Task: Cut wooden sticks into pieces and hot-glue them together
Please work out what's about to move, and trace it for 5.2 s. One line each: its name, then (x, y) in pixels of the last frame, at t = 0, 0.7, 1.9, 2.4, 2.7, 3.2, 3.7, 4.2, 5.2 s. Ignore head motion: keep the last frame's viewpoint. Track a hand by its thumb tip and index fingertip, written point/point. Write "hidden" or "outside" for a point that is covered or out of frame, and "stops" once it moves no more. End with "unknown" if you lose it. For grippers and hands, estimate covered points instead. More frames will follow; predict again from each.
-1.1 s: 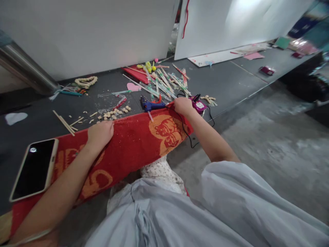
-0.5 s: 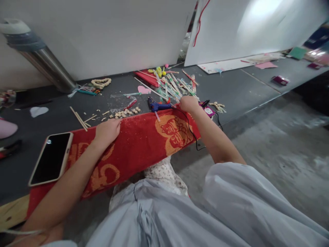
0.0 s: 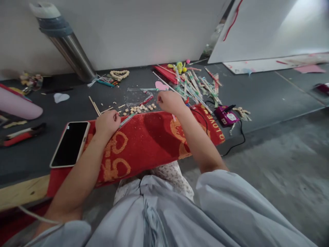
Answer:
clear and green chopstick wrapper: (125, 121) (130, 122) (99, 121) (92, 115) stops
left hand: (118, 116)/(119, 116) (131, 123)/(125, 124) (104, 115)/(100, 112) (119, 118)/(119, 118) (128, 125)/(133, 119) (130, 124)/(133, 119) (131, 123)/(131, 120) (131, 127)/(130, 128) (130, 130)/(131, 130)
right hand: (161, 101)/(159, 101) (143, 112)/(142, 113) (143, 110)/(143, 111) (145, 111)/(145, 112) (143, 119)/(138, 120) (142, 118)/(140, 119) (142, 117)/(142, 117) (145, 122)/(142, 125) (166, 118)/(165, 119)

